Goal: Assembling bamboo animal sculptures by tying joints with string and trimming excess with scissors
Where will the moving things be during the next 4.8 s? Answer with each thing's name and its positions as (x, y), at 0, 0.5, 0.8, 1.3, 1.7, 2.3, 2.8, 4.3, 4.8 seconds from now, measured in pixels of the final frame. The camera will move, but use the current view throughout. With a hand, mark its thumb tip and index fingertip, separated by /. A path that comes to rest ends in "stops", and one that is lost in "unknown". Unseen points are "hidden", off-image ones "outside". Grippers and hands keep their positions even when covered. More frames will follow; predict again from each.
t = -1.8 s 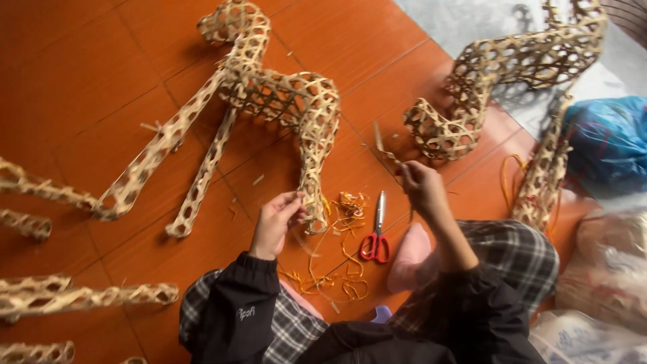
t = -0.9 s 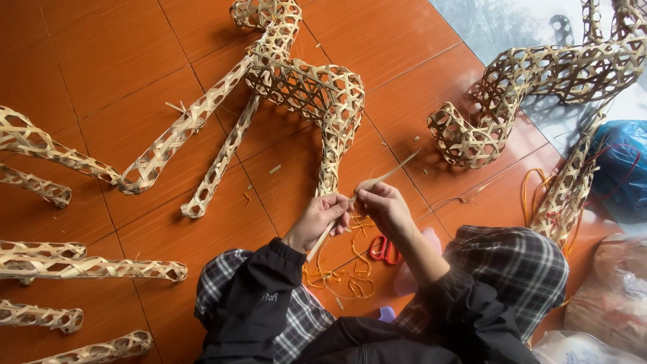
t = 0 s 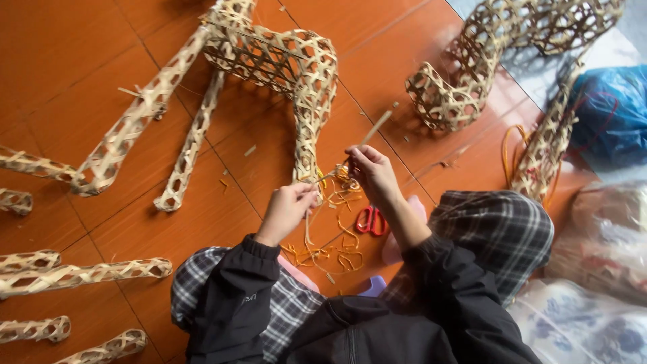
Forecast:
woven bamboo animal sculpture: (268, 59) (268, 59) (268, 59) (268, 59) (279, 60) (284, 60) (283, 59) (295, 58) (296, 57)
thin bamboo tying strip: (334, 172) (307, 211) (323, 187) (338, 196) (340, 208) (347, 238) (351, 246) (350, 240) (344, 231)
left hand: (314, 193)/(317, 190) (312, 185)/(311, 184) (320, 205)/(325, 199) (288, 174)/(279, 172) (329, 162)/(336, 164) (342, 172)/(339, 168) (339, 171)/(335, 161) (330, 171)/(331, 177) (333, 168)/(331, 177)
right hand: (353, 150)/(348, 149) (348, 193)/(347, 191) (314, 218)/(307, 214) (343, 209)/(339, 210) (340, 197)/(336, 198) (339, 195)/(341, 186) (342, 195)/(340, 183) (338, 185)/(338, 177) (337, 187)/(341, 183)

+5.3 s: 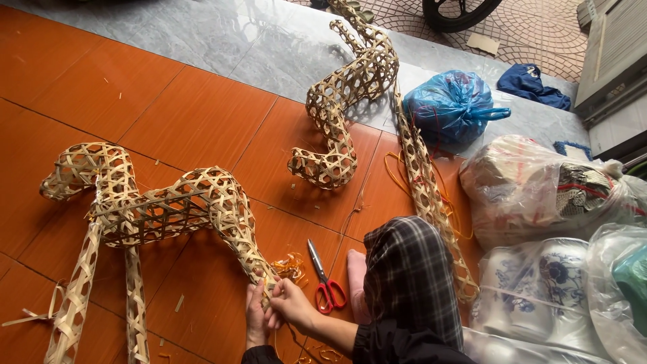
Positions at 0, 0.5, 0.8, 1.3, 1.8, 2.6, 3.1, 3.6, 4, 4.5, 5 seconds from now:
woven bamboo animal sculpture: (170, 210) (169, 211) (170, 212) (173, 211) (172, 205) (69, 266) (85, 277) (82, 276) (85, 269) (93, 261) (100, 260)
thin bamboo tying strip: (296, 339) (294, 332) (301, 336) (310, 341) (280, 344) (214, 352) (233, 342) outside hidden hidden hidden
left hand: (262, 281)/(263, 289) (266, 282)/(261, 292) (266, 279)/(270, 280) (266, 276)/(266, 274) (271, 250)/(236, 247) outside/(176, 341) outside/(187, 360) (179, 363)/(194, 354) (195, 351)/(208, 334) (208, 337)/(216, 340) (204, 340)/(215, 324)
right hand: (268, 302)/(271, 295) (268, 294)/(269, 291) (273, 297)/(274, 306) (275, 300)/(278, 303) (271, 293)/(269, 290) (225, 323)/(227, 318) (213, 326)/(208, 309) outside/(198, 350) (203, 356)/(202, 349) (197, 360)/(194, 354) outside/(178, 359)

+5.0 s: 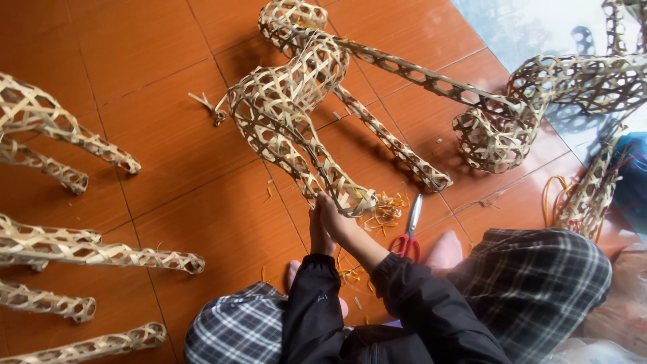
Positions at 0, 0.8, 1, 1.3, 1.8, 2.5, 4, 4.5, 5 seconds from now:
woven bamboo animal sculpture: (291, 89) (293, 82) (302, 80) (300, 82) (311, 84) (291, 85) (284, 91) (286, 89) (288, 86)
left hand: (318, 199)/(326, 196) (322, 198)/(334, 199) (317, 196)/(333, 195) (314, 197)/(327, 202) (291, 221)/(311, 220) (322, 192)/(329, 194) (300, 180)/(307, 181) (298, 183)/(303, 187) (298, 178)/(300, 189)
right hand: (300, 203)/(300, 197) (327, 214)/(327, 213) (334, 213)/(336, 217) (329, 211)/(328, 199) (330, 199)/(331, 188) (336, 221)/(336, 219) (328, 216)/(327, 210) (335, 227)/(337, 221) (337, 220)/(337, 223)

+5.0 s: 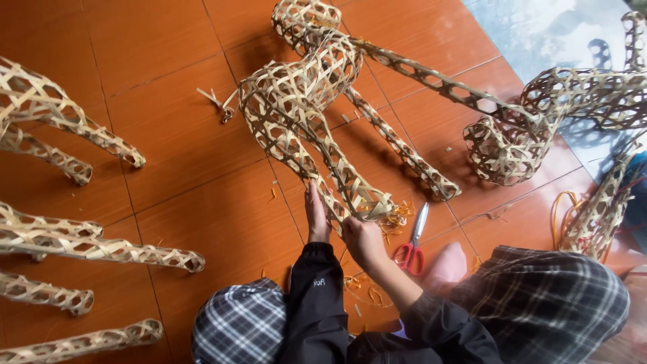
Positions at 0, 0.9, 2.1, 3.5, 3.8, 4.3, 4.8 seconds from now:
woven bamboo animal sculpture: (301, 86) (307, 89) (299, 94) (306, 102) (304, 99) (306, 98) (304, 94)
thin bamboo tying strip: hidden hidden (343, 258) (352, 255) (350, 260) (350, 261) (355, 254)
left hand: (307, 181)/(308, 191) (311, 181)/(307, 184) (316, 205)/(307, 206) (339, 226)/(343, 229) (339, 224)/(345, 229) (343, 222)/(346, 226) (344, 221)/(346, 226)
right hand: (344, 226)/(344, 229) (347, 222)/(350, 232) (348, 234)/(355, 215) (340, 229)/(347, 222) (340, 227)/(348, 221) (343, 226)/(356, 210) (378, 236)/(381, 229)

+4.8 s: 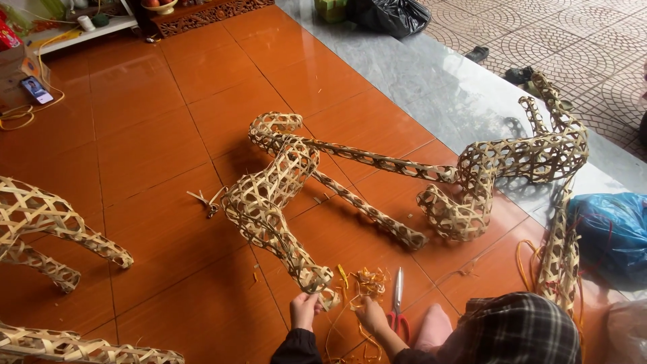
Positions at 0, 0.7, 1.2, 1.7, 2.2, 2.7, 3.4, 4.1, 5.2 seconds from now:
woven bamboo animal sculpture: (271, 184) (268, 182) (257, 194) (249, 201) (269, 175) (271, 177) (267, 176) (266, 176) (272, 175)
thin bamboo tying strip: (332, 326) (331, 322) (326, 318) (323, 319) (319, 332) (325, 282) (330, 315) (331, 314) (335, 309)
piece of orange string: (366, 342) (366, 338) (360, 338) (357, 344) (329, 310) (322, 303) (400, 276) (432, 268) hidden
left hand: (317, 293)/(320, 298) (304, 290)/(306, 294) (310, 294)/(309, 295) (303, 294)/(304, 294) (314, 283)/(315, 283) (320, 281)/(319, 281) (316, 280)/(315, 289) (315, 280)/(312, 290) (324, 281)/(325, 284)
right hand: (355, 306)/(359, 300) (367, 318)/(369, 307) (358, 320)/(357, 317) (362, 339)/(363, 336) (324, 322)/(320, 322) (325, 302)/(326, 301) (422, 284)/(432, 291) (460, 272)/(471, 283) (401, 270)/(393, 259)

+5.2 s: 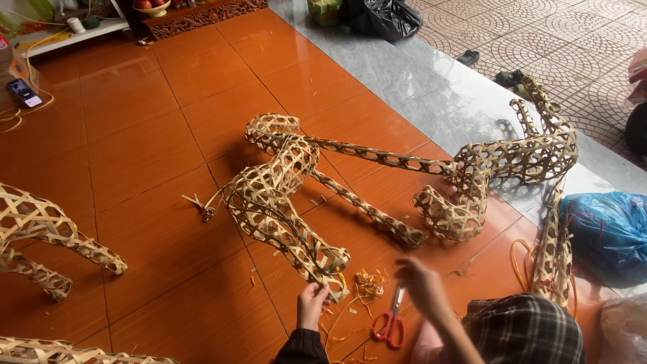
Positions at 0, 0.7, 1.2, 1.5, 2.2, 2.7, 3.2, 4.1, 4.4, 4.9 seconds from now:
thin bamboo tying strip: (339, 315) (335, 311) (350, 341) (346, 334) (335, 316) (337, 311) (333, 302) (338, 311) stops
right hand: (405, 275)/(398, 264) (356, 287)/(354, 283) (353, 284)/(355, 284) (339, 287)/(341, 294) (340, 281)/(346, 290) (337, 284)/(331, 282) (339, 288)/(332, 284) (334, 286)/(333, 288) (334, 285)/(325, 277) (339, 285)/(344, 286)

